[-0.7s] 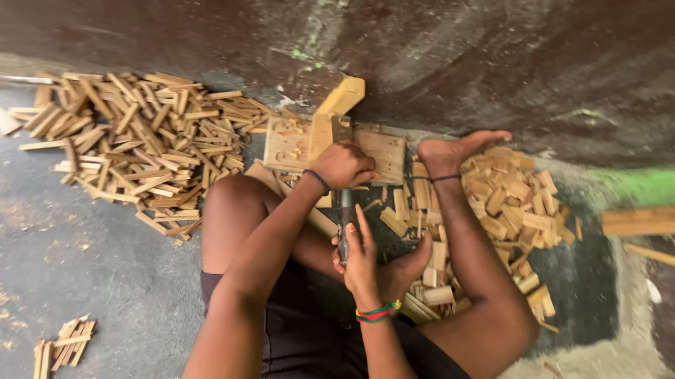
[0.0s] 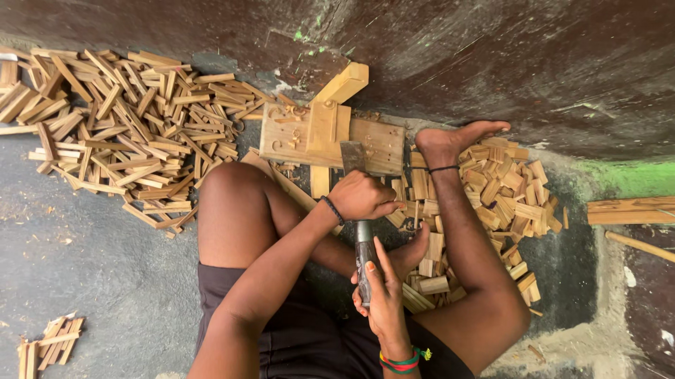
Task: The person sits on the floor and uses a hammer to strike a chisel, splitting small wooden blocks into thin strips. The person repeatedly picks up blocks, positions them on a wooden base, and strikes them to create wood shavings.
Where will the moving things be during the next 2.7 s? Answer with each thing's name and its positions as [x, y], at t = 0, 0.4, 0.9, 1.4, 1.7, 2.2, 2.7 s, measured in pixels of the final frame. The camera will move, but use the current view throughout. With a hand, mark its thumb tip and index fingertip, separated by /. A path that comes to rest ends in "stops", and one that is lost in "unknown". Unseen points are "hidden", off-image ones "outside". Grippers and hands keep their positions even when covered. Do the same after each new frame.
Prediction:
wide-blade chisel with dark handle: [362, 225] [354, 222] [347, 211] [340, 192] [338, 178] [364, 216] [359, 219]
left hand: [398, 206]/[388, 201] [390, 198]/[377, 196] [385, 187]/[363, 186] [380, 174]/[358, 175] [380, 162]/[362, 153] [403, 201]/[382, 196] [393, 197]/[379, 196]
right hand: [369, 263]/[375, 238] [363, 262]/[369, 236] [350, 258]/[360, 229] [335, 232]/[350, 204] [336, 211]/[348, 185] [369, 252]/[377, 226] [367, 257]/[374, 230]

